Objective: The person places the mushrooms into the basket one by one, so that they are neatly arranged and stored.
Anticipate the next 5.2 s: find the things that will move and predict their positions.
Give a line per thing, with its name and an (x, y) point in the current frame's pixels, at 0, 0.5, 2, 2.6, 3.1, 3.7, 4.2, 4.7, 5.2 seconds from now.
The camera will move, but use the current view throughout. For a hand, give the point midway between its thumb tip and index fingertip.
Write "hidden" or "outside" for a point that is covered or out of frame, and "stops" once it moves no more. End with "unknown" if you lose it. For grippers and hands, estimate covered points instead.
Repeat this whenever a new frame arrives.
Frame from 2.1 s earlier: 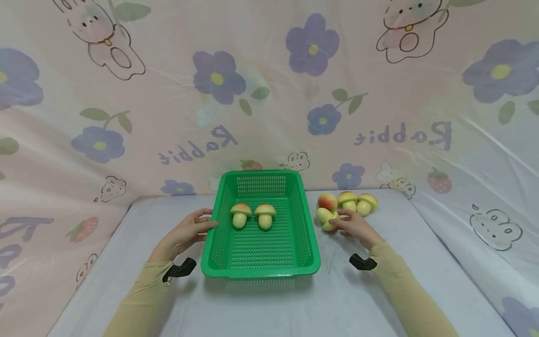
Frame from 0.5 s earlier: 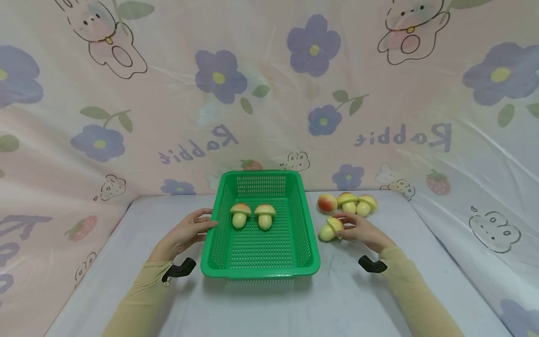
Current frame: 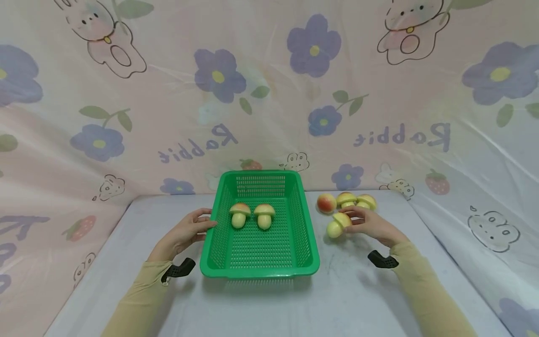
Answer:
yellow toy mushroom: (339, 225) (340, 217) (297, 206) (287, 204) (283, 210) (283, 215) stops
right hand: (345, 222) (346, 214) (301, 203) (289, 201) (283, 206) (282, 210) stops

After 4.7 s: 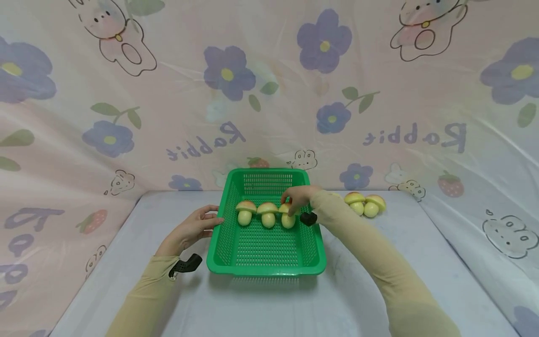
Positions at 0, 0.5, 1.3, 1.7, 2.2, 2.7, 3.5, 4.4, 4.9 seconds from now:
right hand: (287, 211) (287, 211) (286, 211) (287, 207) (287, 204) (293, 193) (334, 177) (375, 198) (387, 207)

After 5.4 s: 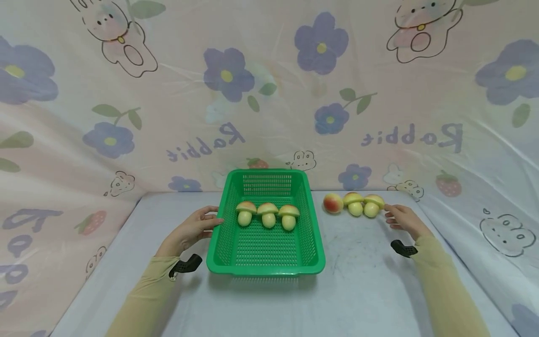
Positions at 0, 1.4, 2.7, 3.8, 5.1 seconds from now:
yellow toy mushroom: (373, 206) (373, 205) (372, 208) (370, 215) (356, 207)
right hand: (390, 209) (380, 198) (378, 199) (377, 206) (360, 199)

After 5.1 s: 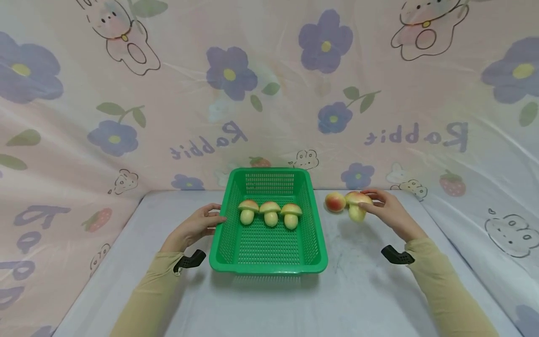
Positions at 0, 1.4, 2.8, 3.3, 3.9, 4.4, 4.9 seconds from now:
yellow toy mushroom: (359, 206) (296, 200) (255, 226) (249, 231) (246, 237) stops
right hand: (363, 198) (297, 193) (252, 221) (247, 224) (246, 230) stops

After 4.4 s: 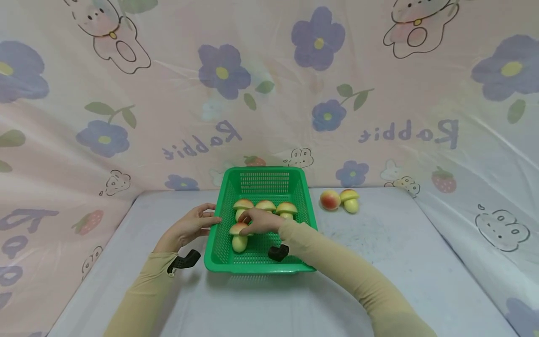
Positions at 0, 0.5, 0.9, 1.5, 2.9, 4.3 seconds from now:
right hand: (240, 228) (241, 227) (241, 225) (249, 209) (320, 177) (368, 184)

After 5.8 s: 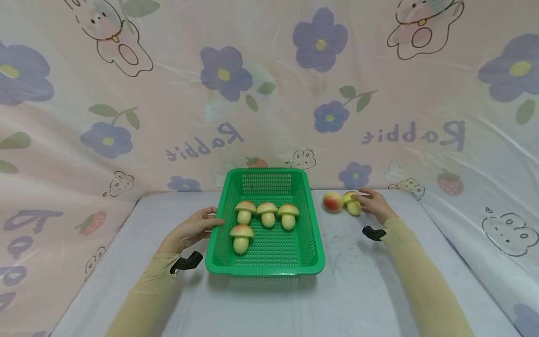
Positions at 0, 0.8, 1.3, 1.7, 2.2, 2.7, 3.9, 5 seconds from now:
yellow toy mushroom: (353, 202) (353, 203) (356, 205) (359, 209) (359, 206) (348, 196) (297, 201) (271, 220)
right hand: (360, 192) (354, 194) (358, 197) (362, 201) (362, 199) (351, 190) (297, 198) (268, 215)

